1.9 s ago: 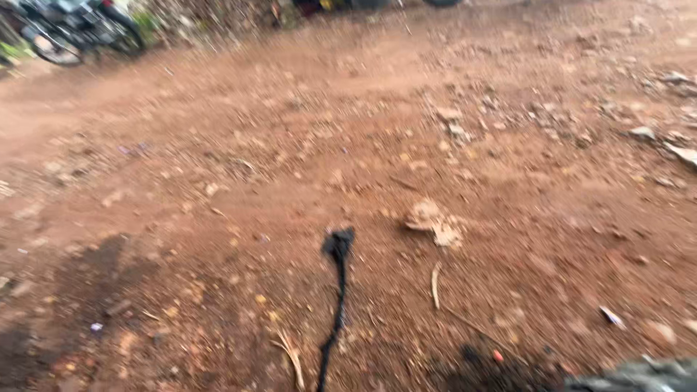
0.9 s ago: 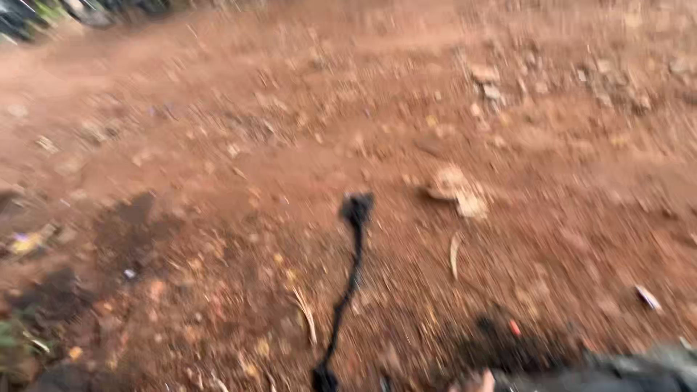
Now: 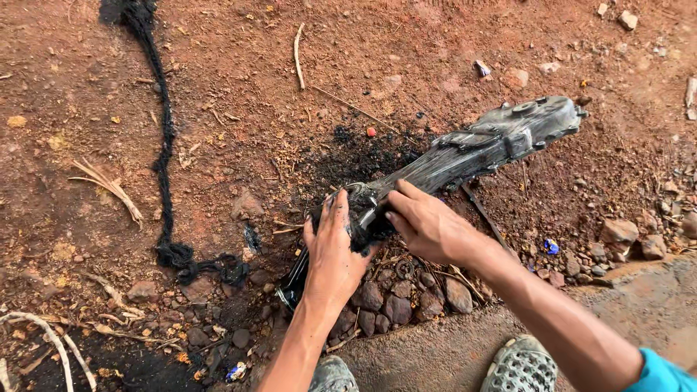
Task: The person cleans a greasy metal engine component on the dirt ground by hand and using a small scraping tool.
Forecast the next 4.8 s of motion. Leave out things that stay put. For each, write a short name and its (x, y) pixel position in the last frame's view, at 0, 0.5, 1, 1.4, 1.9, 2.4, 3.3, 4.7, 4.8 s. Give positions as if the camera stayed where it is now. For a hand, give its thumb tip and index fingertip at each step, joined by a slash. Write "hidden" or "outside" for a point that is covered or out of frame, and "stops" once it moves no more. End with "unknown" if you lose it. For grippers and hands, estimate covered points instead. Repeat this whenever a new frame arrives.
left hand: (376, 248)/(337, 189) (382, 253)/(341, 195) (385, 253)/(340, 198) (390, 253)/(340, 199) (380, 256)/(342, 198) (383, 248)/(338, 196) (385, 248)/(336, 197) (393, 252)/(343, 198) (391, 255)/(342, 200)
right hand: (392, 218)/(391, 208) (398, 216)/(395, 212) (383, 223)/(382, 214) (381, 231)/(374, 216) (382, 229)/(381, 216) (383, 220)/(376, 208) (389, 222)/(376, 213) (387, 214)/(384, 203) (397, 223)/(385, 210)

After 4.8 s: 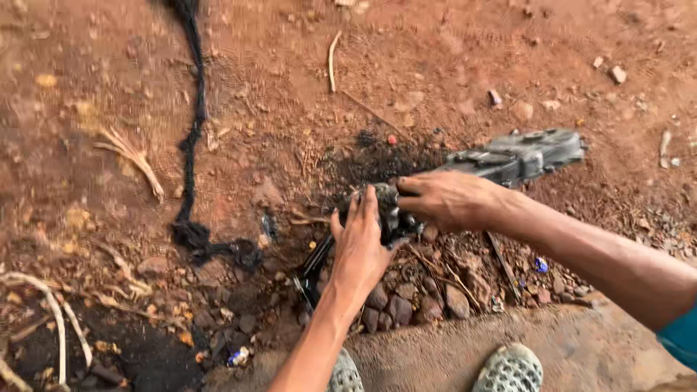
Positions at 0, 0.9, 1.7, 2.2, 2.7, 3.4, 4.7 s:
greasy grey metal engine casing: (457, 171) (453, 172) (446, 173) (441, 178) (433, 177) (436, 179) (454, 165)
small dark scraping tool: hidden hidden hidden hidden (420, 179) (395, 195) (405, 190)
right hand: (415, 215)/(404, 201) (415, 212)/(383, 213) (418, 204)/(398, 203) (418, 216)/(396, 212) (417, 187)/(401, 182) (400, 200)/(403, 193) (416, 200)/(411, 196)

